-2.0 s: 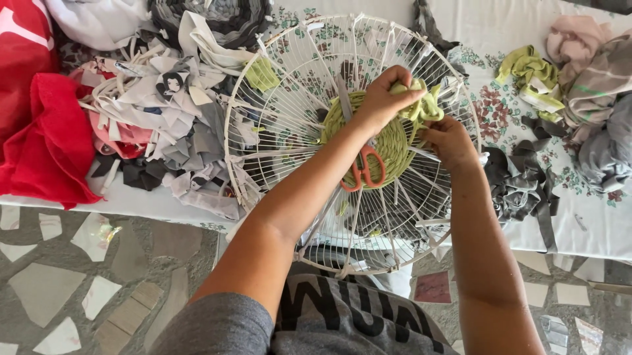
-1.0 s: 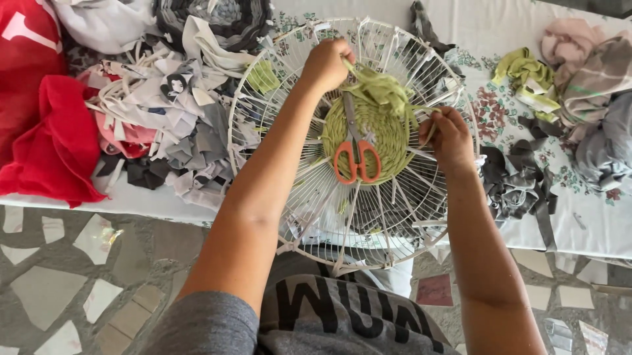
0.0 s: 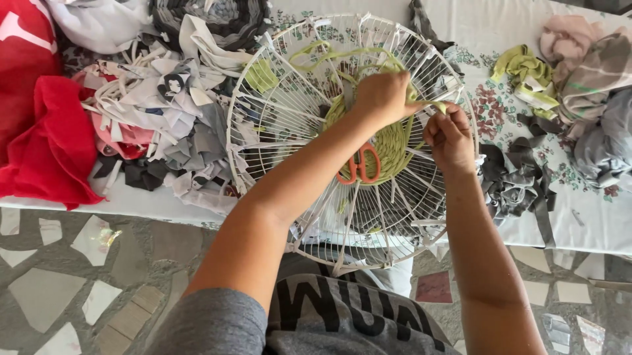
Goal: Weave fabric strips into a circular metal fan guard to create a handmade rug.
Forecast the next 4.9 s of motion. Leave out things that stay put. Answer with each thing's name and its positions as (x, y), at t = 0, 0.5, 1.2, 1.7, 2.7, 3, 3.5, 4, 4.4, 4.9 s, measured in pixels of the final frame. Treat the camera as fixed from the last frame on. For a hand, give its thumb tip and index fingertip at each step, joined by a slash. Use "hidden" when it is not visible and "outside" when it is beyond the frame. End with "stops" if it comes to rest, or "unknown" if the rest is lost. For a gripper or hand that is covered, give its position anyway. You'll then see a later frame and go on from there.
green fabric strip bundle: (380, 71) (329, 26) (266, 16) (326, 84) (321, 87) (322, 86) (320, 86) (321, 54) (296, 75) (292, 58)
left hand: (422, 98)/(400, 90) (316, 4)/(323, 13) outside (401, 134)/(394, 134) (398, 98)/(391, 100) (410, 135)/(404, 129) (398, 89)/(386, 105) (323, 23)/(335, 27) (368, 48)/(387, 45) (316, 53)/(324, 42)
right hand: (443, 113)/(447, 106) (450, 114)/(454, 110) (399, 124)/(400, 119) (428, 103)/(429, 102) (407, 118)/(408, 120) (419, 93)/(421, 93) (395, 113)/(399, 95) (402, 104)/(396, 103) (378, 93)/(371, 97) (476, 55)/(481, 77)

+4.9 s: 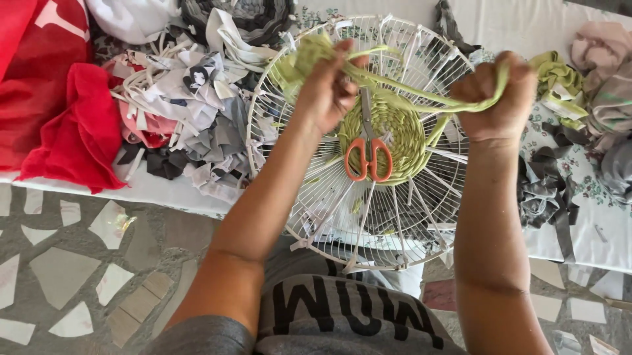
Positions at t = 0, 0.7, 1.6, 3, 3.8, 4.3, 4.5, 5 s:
green fabric strip bundle: (316, 57) (390, 67) (454, 104) (473, 120) (434, 69) (358, 31) (336, 64) (347, 77)
left hand: (340, 53)/(349, 42) (335, 61)/(343, 70) (363, 115)/(361, 93) (318, 30)/outside (421, 82)/(421, 93) outside/(328, 25) (301, 6)/(305, 10) (343, 62)/(352, 61)
right hand: (508, 61)/(511, 84) (464, 88)/(463, 79) (522, 79)/(523, 82) (540, 75)/(529, 95) (451, 79)/(443, 59) (473, 87)/(465, 88) (484, 83)/(475, 83) (463, 77)/(458, 78)

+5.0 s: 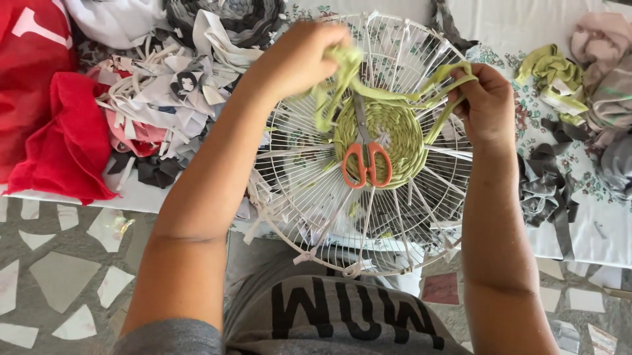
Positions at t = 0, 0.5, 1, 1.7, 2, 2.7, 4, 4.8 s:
green fabric strip bundle: (341, 74) (489, 73) (483, 75) (462, 75) (444, 84) (441, 68) (310, 7) (332, 75)
left hand: (335, 58)/(345, 57) (459, 42)/(461, 44) (442, 72)/(449, 48) (423, 98)/(423, 100) (416, 93)/(413, 91) (411, 95)/(411, 84) outside (374, 77)/(367, 80)
right hand: (460, 71)/(454, 72) (470, 70)/(453, 52) (470, 60)/(450, 59) (471, 45)/(465, 51) (475, 55)/(469, 59) (425, 74)/(420, 74) (409, 105)/(407, 101) (403, 97)/(411, 89)

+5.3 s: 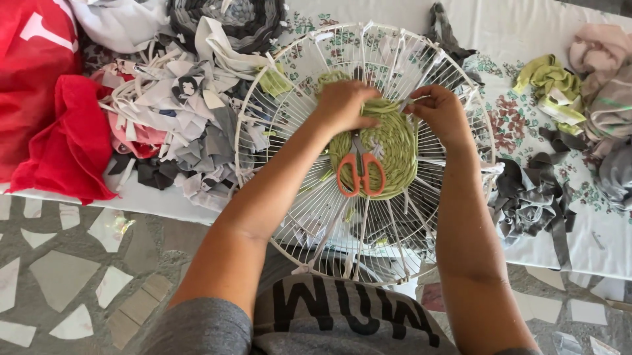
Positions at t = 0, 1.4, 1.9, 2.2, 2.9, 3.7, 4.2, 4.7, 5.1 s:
green fabric strip bundle: (334, 85) (338, 96) (374, 66) (391, 64) (407, 52) (395, 46) (352, 83) (353, 75) (308, 58)
orange-handled scissors: (358, 152) (379, 187) stops
left hand: (382, 114)/(374, 96) (357, 61)/(352, 57) (391, 62)/(379, 60) (402, 54)/(400, 35) (382, 74)/(370, 55) (360, 69)/(351, 56) (357, 76)/(359, 59) (362, 85)/(356, 69) (303, 51)/(311, 42)
right hand: (408, 109)/(409, 96) (356, 134)/(360, 109) (376, 109)/(376, 85) (379, 87)/(378, 66) (407, 55)/(415, 38) (387, 52)/(396, 39) (356, 89)/(355, 75) (370, 81)/(368, 48) (403, 77)/(398, 62)

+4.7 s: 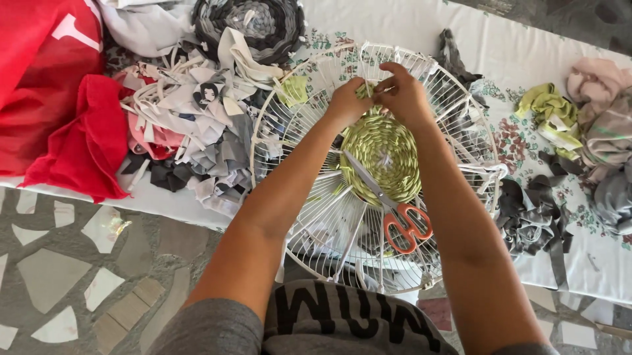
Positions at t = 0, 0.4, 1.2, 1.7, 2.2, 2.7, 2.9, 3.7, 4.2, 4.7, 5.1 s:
green fabric strip bundle: (363, 93) (324, 74) (340, 112) (326, 95) (320, 107) (340, 109) (324, 119) (315, 151) (336, 176) (337, 184) (336, 193)
white fan guard with green weave: (375, 166) (375, 166) (375, 166) (375, 166) (375, 166) (375, 166) (375, 166) (380, 164) (395, 167) (389, 165) (389, 165)
left hand: (371, 102)/(366, 87) (320, 67)/(328, 60) (351, 100)/(347, 102) (328, 73)/(330, 78) (325, 95)/(323, 100) (355, 103)/(344, 103) (335, 111)/(327, 108) (315, 142)/(326, 136) (326, 174)/(353, 160) (333, 178)/(333, 181) (342, 172)/(350, 169)
right hand: (380, 99)/(380, 68) (413, 97)/(408, 83) (433, 92)/(426, 83) (405, 122)/(404, 121) (405, 113)/(404, 112) (357, 129)/(350, 116) (356, 124)/(350, 104) (348, 180)/(336, 172) (378, 183)/(372, 167) (342, 200)/(346, 192) (335, 205)/(343, 180)

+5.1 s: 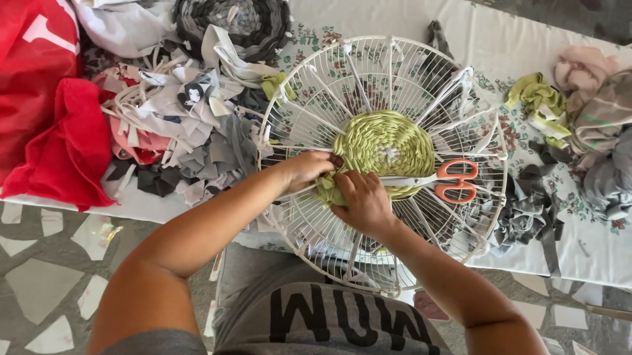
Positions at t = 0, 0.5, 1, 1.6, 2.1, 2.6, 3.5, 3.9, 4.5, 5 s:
green fabric strip bundle: (331, 189) (420, 214) (375, 195) (379, 223) (363, 210) (365, 214) (379, 238) (359, 195) (362, 213) (347, 232)
left hand: (335, 168)/(343, 165) (347, 158)/(343, 158) (334, 180)/(336, 185) (338, 154)/(335, 156) (341, 170)/(340, 178) (337, 164)/(336, 165) (351, 214)/(350, 212) (350, 204)/(366, 166) (357, 208)/(364, 181) (349, 212)/(352, 214)
right hand: (330, 202)/(337, 176) (415, 207)/(400, 206) (361, 175)/(359, 167) (365, 208)/(361, 210) (356, 193)/(355, 191) (362, 204)/(361, 185) (377, 243)/(364, 225) (351, 188)/(358, 172) (362, 208)/(361, 159) (385, 218)/(378, 215)

